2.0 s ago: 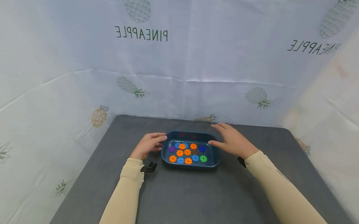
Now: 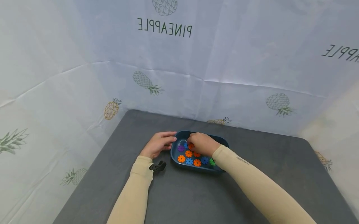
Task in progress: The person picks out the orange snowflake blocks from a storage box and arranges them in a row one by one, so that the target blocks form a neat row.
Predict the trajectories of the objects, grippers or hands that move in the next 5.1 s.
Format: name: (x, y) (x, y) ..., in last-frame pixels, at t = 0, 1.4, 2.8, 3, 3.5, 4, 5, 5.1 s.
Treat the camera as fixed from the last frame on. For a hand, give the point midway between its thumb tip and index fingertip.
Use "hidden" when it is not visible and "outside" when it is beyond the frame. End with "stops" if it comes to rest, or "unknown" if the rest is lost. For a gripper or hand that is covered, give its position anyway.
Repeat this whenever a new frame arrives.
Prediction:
orange snowflake block: (191, 147) (237, 152) (235, 158) stops
right hand: (188, 150) (236, 153) (235, 156) (232, 149) (207, 143) (201, 149) stops

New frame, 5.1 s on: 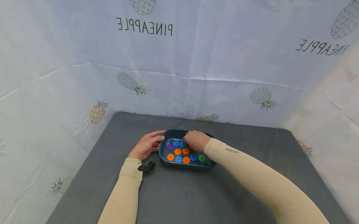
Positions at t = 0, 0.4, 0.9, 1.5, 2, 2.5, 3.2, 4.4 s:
orange snowflake block: (190, 146) (189, 147) (191, 143) (198, 136) (218, 139) (231, 149) (232, 153) (232, 154)
right hand: (188, 147) (187, 148) (191, 148) (198, 138) (217, 139) (231, 150) (231, 154) (214, 139)

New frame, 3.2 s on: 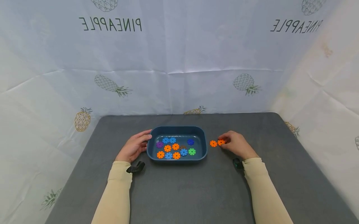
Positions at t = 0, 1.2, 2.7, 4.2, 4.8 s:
orange snowflake block: (176, 147) (176, 147) (174, 147) (180, 135) (205, 134)
right hand: (221, 144) (200, 131) (173, 150) (178, 138) (203, 136)

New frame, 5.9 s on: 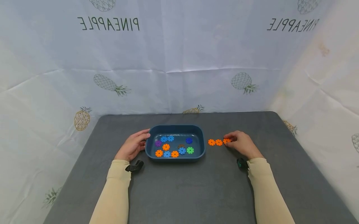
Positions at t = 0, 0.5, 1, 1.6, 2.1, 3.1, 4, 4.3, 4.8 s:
orange snowflake block: (174, 154) (174, 154) (174, 154) (174, 154) (174, 154) (173, 154) (173, 153) (172, 146) (174, 137)
right hand: (226, 142) (225, 142) (226, 139) (196, 133) (172, 148) (171, 156) (171, 155) (171, 150) (172, 142)

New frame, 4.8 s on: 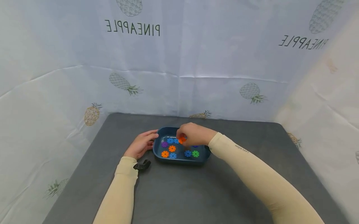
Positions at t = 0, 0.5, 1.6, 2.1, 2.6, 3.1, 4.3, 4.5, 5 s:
orange snowflake block: (182, 139) (193, 140) (237, 146) (239, 148) stops
right hand: (180, 144) (191, 142) (236, 147) (238, 149) (238, 150) (234, 144) (170, 149) stops

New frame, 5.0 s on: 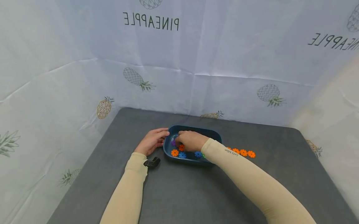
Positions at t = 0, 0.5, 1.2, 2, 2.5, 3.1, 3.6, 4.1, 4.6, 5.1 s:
orange snowflake block: (182, 147) (181, 148) (183, 148) (190, 136) (206, 139) (239, 144) (258, 151) (258, 153) (257, 154) hidden
right hand: (179, 150) (178, 149) (180, 151) (188, 141) (205, 140) (239, 145) (258, 152) (258, 155) (260, 154) (240, 143)

